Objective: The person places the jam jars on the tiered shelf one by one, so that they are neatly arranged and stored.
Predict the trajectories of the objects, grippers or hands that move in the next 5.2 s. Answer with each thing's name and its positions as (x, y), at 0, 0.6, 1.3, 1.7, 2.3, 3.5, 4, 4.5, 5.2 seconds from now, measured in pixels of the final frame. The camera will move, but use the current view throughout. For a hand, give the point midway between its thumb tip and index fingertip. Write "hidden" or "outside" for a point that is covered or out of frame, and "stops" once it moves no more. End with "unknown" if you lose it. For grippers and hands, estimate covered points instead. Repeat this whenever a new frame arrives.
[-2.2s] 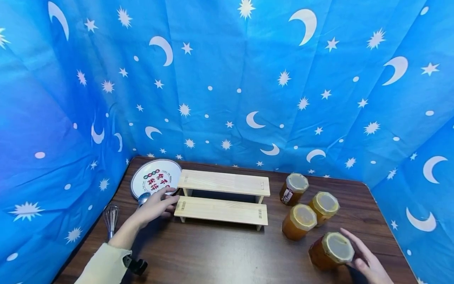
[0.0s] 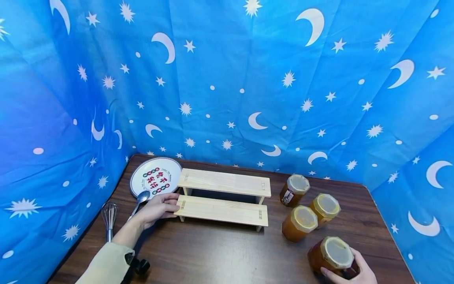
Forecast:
amber jam jar: (331, 256) (352, 242) (335, 205) (310, 192) (267, 178) (213, 166) (206, 167) stops
right hand: (334, 254) (354, 240) (336, 204) (312, 191) (271, 178) (214, 167) (208, 167) (209, 167) (221, 172)

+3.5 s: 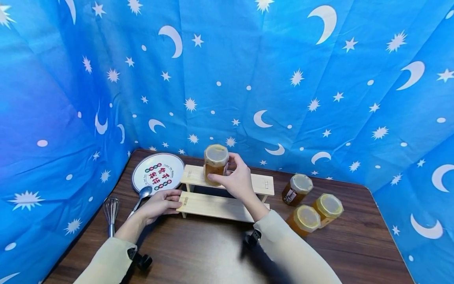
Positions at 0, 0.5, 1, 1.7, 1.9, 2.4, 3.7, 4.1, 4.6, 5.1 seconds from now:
right hand: (219, 165) (212, 164) (213, 164) (225, 169) (234, 174) (264, 185) (312, 220) (306, 221) stops

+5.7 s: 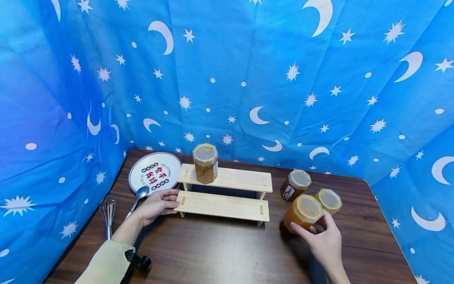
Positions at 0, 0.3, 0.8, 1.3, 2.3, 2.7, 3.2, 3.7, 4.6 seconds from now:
orange jam jar: (303, 215) (299, 209) (288, 193) (272, 179) (251, 169) stops
right hand: (305, 214) (300, 208) (288, 192) (273, 179) (252, 168) (251, 167) (252, 168) (255, 167) (306, 175)

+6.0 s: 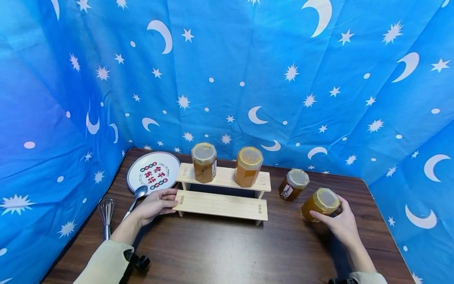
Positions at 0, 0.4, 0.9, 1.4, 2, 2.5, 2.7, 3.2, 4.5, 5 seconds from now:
golden yellow jam jar: (321, 205) (320, 205) (320, 205) (320, 205) (313, 207) (292, 212) (282, 212) (259, 208) (206, 195) (204, 196)
right hand: (327, 202) (324, 204) (323, 205) (322, 204) (315, 206) (293, 210) (283, 210) (260, 207) (208, 196) (206, 195)

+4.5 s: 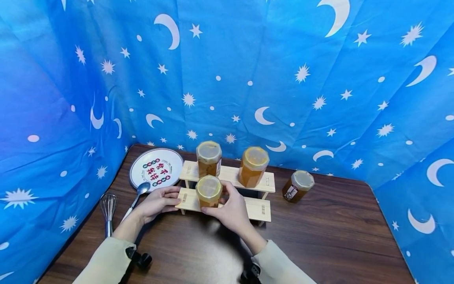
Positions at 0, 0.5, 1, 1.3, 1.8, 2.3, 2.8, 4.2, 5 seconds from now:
right hand: (212, 195) (210, 194) (211, 194) (214, 196) (225, 201) (249, 203) (277, 202) (303, 186) (302, 185)

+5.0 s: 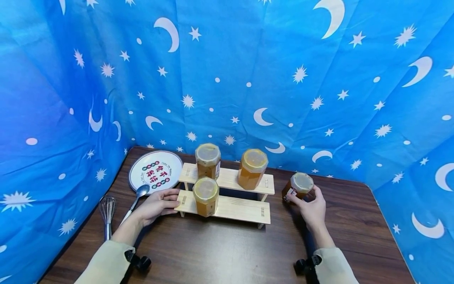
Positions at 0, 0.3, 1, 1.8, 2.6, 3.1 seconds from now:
dark jam jar with label: (298, 189) (300, 189) (295, 205) (284, 206) (254, 205) (249, 202)
right hand: (301, 187) (304, 188) (299, 201) (285, 204) (256, 202) (251, 200)

